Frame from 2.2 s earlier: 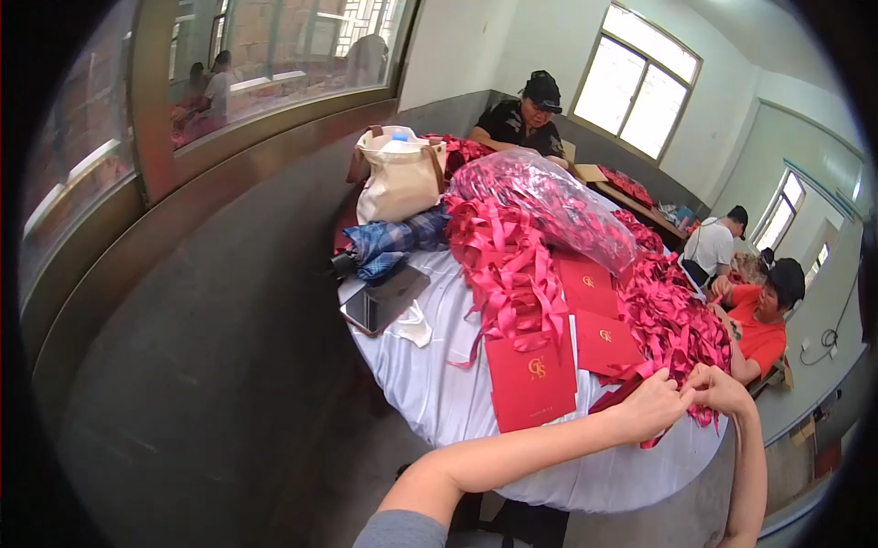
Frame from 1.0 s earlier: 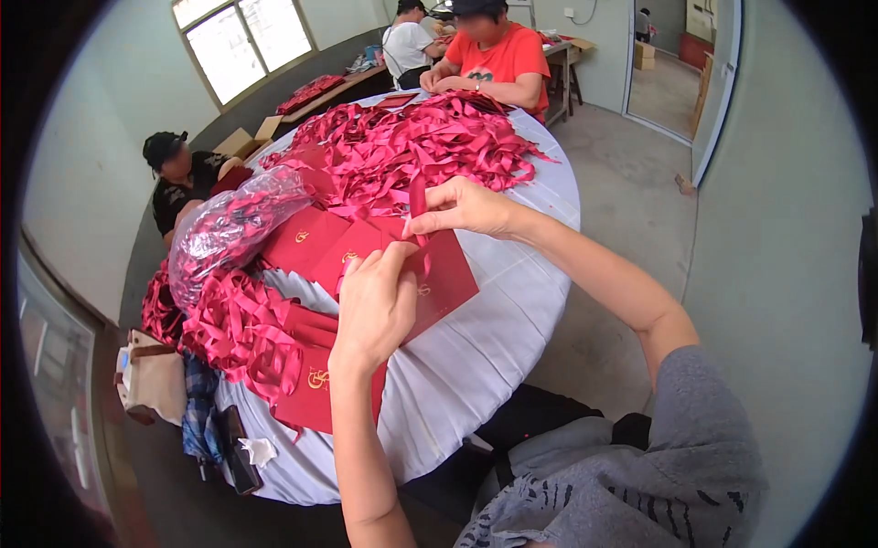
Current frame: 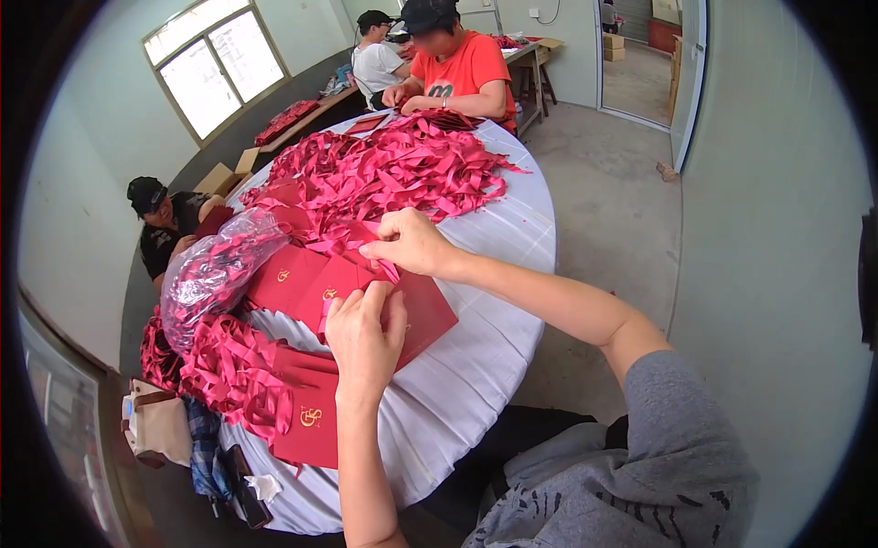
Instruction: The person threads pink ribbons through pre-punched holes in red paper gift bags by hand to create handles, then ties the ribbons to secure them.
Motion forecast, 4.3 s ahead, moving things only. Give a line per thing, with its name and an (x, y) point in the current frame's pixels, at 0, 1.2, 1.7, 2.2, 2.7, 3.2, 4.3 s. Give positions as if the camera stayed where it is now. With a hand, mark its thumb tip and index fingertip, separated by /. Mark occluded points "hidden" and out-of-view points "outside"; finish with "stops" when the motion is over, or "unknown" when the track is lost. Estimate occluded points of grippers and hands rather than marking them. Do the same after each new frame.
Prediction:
red paper gift bag: (418, 315) (420, 301) (414, 298) (411, 297) (413, 301) (393, 315) (408, 345)
pink satin ribbon: (381, 260) (388, 275) (386, 271) (383, 247) (386, 237) (392, 260) (400, 288)
left hand: (397, 295)/(390, 295) (402, 310)/(393, 309) (408, 310)/(398, 304) (411, 313)/(400, 309) (411, 309)/(400, 311) (323, 349)/(318, 343) (352, 311)/(363, 311)
right hand: (364, 253)/(388, 252) (399, 265)/(430, 284) (397, 262)/(406, 285) (363, 231)/(356, 265) (385, 278)/(374, 276) (397, 246)/(388, 252) (407, 273)/(398, 284)

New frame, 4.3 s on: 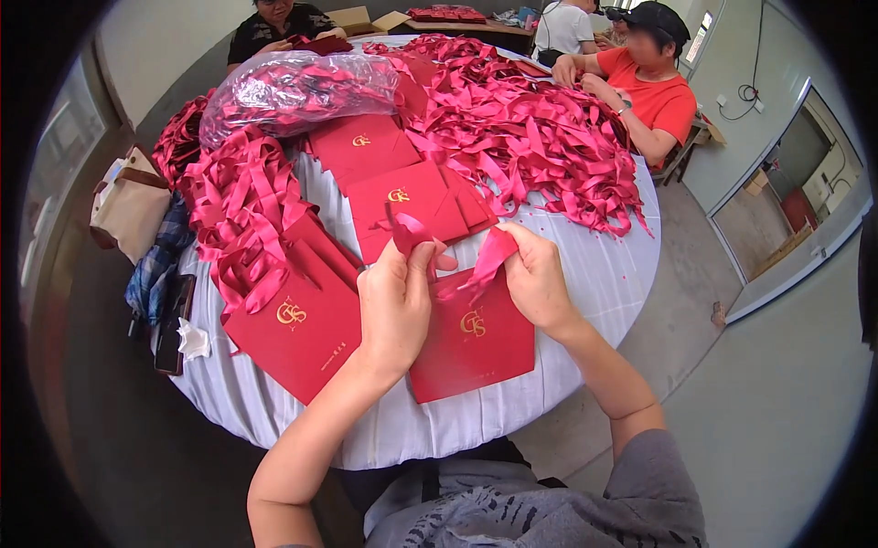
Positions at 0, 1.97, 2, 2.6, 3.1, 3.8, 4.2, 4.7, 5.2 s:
red paper gift bag: (466, 333) (297, 342) (297, 343) (268, 257) (274, 254) (262, 250) stops
red paper gift bag: (402, 203) (402, 203) (402, 203) (402, 203) (402, 203) (401, 223) (456, 238) (441, 257) (441, 254)
stack of red gift bags with ribbon handles: (281, 281) (272, 304) (273, 305) (251, 222) stops
pink satin ribbon: (490, 256) (277, 299) (277, 299) (256, 213) (252, 217) hidden hidden hidden hidden
left hand: (423, 241)/(432, 249) (304, 349)/(218, 311) (304, 349)/(219, 310) (264, 247)/(202, 219) (256, 254)/(197, 226) (336, 247)/(337, 190) (383, 230)/(404, 178) (360, 253)/(368, 238) (362, 252)/(366, 238)
right hand: (500, 242)/(483, 246) (375, 316)/(361, 238) (366, 316)/(354, 235) (290, 228)/(291, 201) (293, 223)/(312, 166) (418, 206)/(423, 162) (473, 220)/(462, 185) (455, 255)/(448, 236) (456, 249)/(449, 229)

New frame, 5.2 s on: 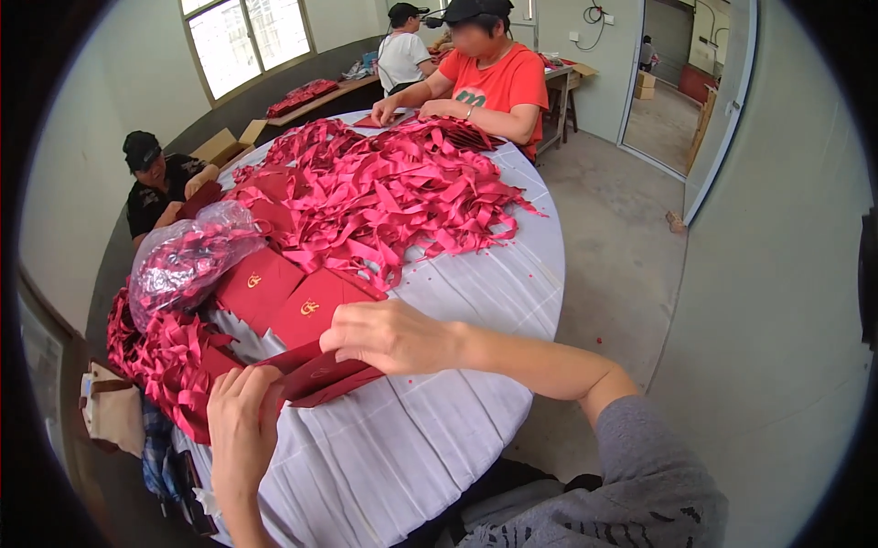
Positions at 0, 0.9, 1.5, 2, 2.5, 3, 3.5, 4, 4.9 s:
red paper gift bag: (316, 373) (285, 358) (277, 370) (292, 386) (293, 390) (285, 383) (282, 396) (298, 406) (314, 387)
pink satin ribbon: hidden (375, 272) (301, 366) (320, 407) (370, 395) (376, 408) (357, 418) (348, 395) (344, 407)
left hand: (275, 389)/(272, 377) (255, 376)/(249, 365) (261, 374)/(253, 362) (269, 375)/(267, 357) (277, 382)/(274, 361) (291, 394)/(279, 374) (288, 398)/(278, 377) (298, 396)/(283, 386) (313, 401)/(299, 399)
right hand: (343, 350)/(325, 340) (380, 246)/(378, 236) (291, 309)/(276, 302) (288, 353)/(280, 350) (301, 376)/(307, 375) (309, 383)/(322, 384) (304, 384)/(291, 359) (294, 377)/(303, 366) (256, 350)/(262, 348)

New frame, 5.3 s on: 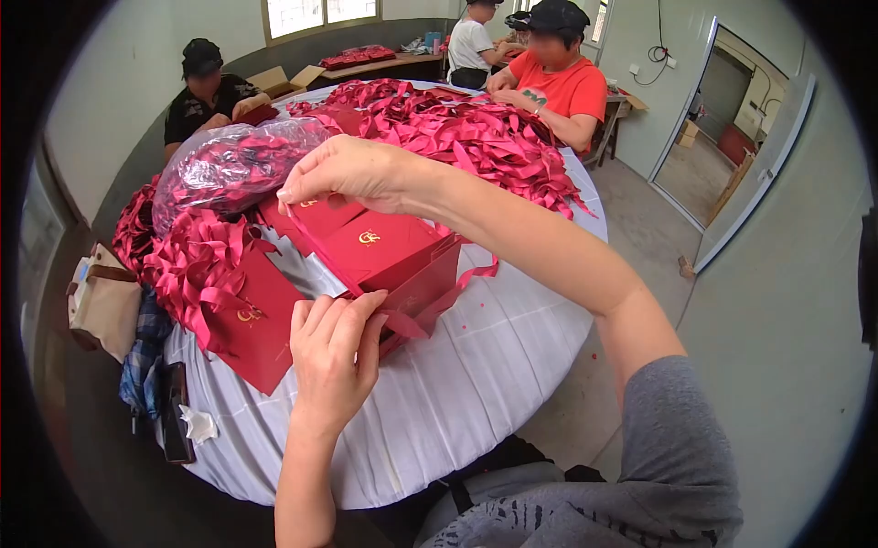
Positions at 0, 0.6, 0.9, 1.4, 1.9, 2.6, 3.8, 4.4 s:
red paper gift bag: (412, 295) (366, 284) (361, 284) (360, 295) (357, 289) (365, 301) (401, 283) (410, 284)
pink satin ribbon: (401, 319) (351, 301) (356, 300) (395, 267) (411, 238) (391, 305) (421, 317) (435, 310)
left hand: (377, 316)/(380, 297) (336, 295)/(330, 280) (315, 293)/(312, 283) (319, 292)/(310, 291) (322, 278)/(327, 257) (342, 265)/(338, 254) (386, 275)/(391, 261) (396, 277)/(402, 262)
right hand: (282, 199)/(283, 209) (358, 309)/(364, 293) (371, 321)/(373, 314) (446, 244)/(444, 239) (470, 205)/(467, 197) (405, 256)/(394, 256) (409, 268)/(416, 269) (417, 264)/(424, 266)

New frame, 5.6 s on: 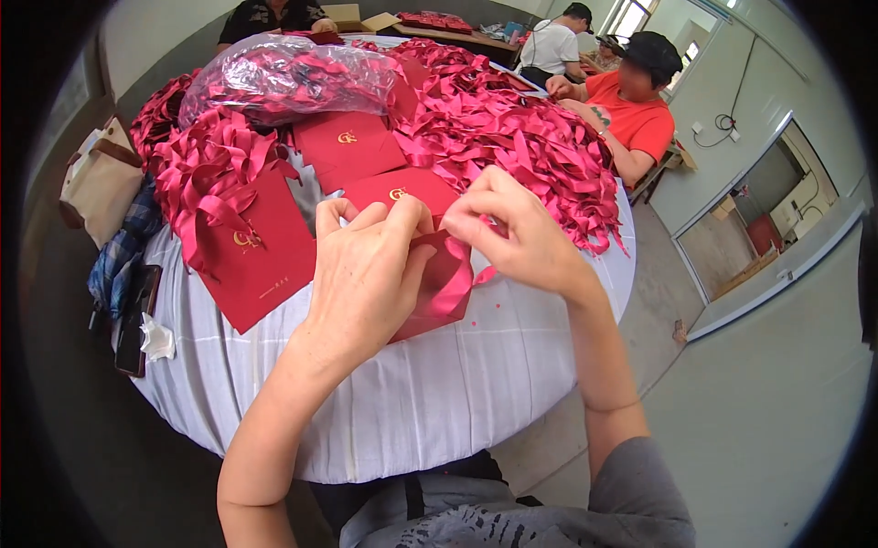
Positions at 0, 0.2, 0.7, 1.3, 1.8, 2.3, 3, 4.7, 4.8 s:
red paper gift bag: (432, 282) (452, 283) (454, 284) (440, 290) (445, 286) (443, 290) (434, 279) (456, 253) (453, 271)
pink satin ribbon: (456, 284) (463, 284) (450, 246) (460, 202) (455, 199) (440, 211) (470, 196) (462, 183) (453, 190)
left hand: (415, 248)/(419, 230) (431, 257)/(437, 241) (430, 260)/(435, 248) (422, 252)/(427, 245) (435, 260)/(429, 252) (429, 255)/(418, 252) (353, 179)/(370, 238) (355, 192)/(372, 184) (410, 239)/(436, 219)
right hand: (449, 229)/(452, 224) (448, 237)/(459, 240) (442, 182)/(437, 194) (458, 219)/(427, 215) (444, 199)/(430, 203) (430, 211)/(428, 230) (477, 178)/(477, 202) (492, 215)/(495, 211) (462, 245)/(466, 229)

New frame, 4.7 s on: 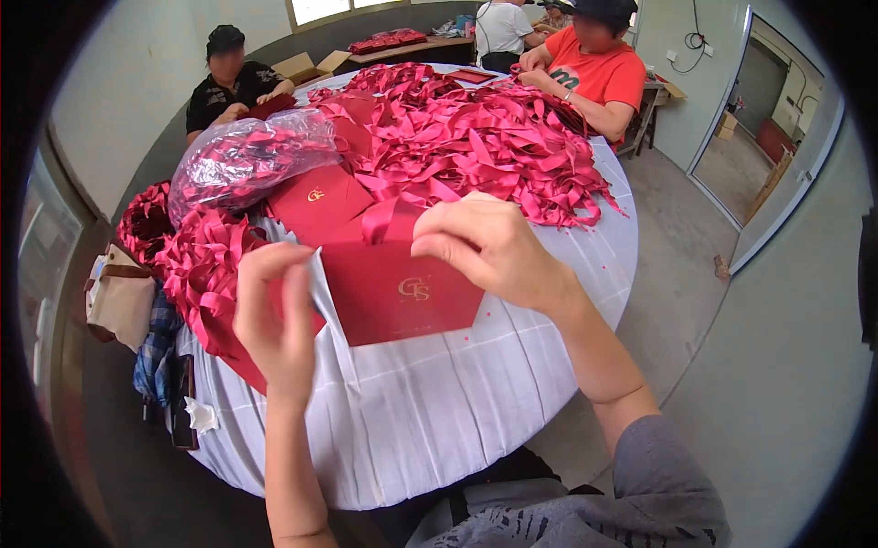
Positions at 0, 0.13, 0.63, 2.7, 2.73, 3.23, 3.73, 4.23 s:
red paper gift bag: (405, 288) (405, 306) (406, 313) (379, 323) (380, 323) (379, 317) (381, 313) (386, 318)
pink satin ribbon: (388, 219) (381, 230) (356, 272) (326, 278) (326, 277) (328, 279) (327, 281) (337, 286)
left hand: (298, 262)/(309, 251) (358, 288)/(368, 266) (361, 311)/(367, 295) (340, 309)/(340, 286) (341, 311)/(340, 286) (351, 322)/(344, 290) (356, 323)/(349, 295) (367, 331)/(362, 301)
right hand: (427, 239)/(431, 234) (409, 277)/(409, 261) (416, 300)/(403, 279) (378, 303)/(383, 298) (377, 305)/(383, 298) (386, 308)/(390, 302) stops

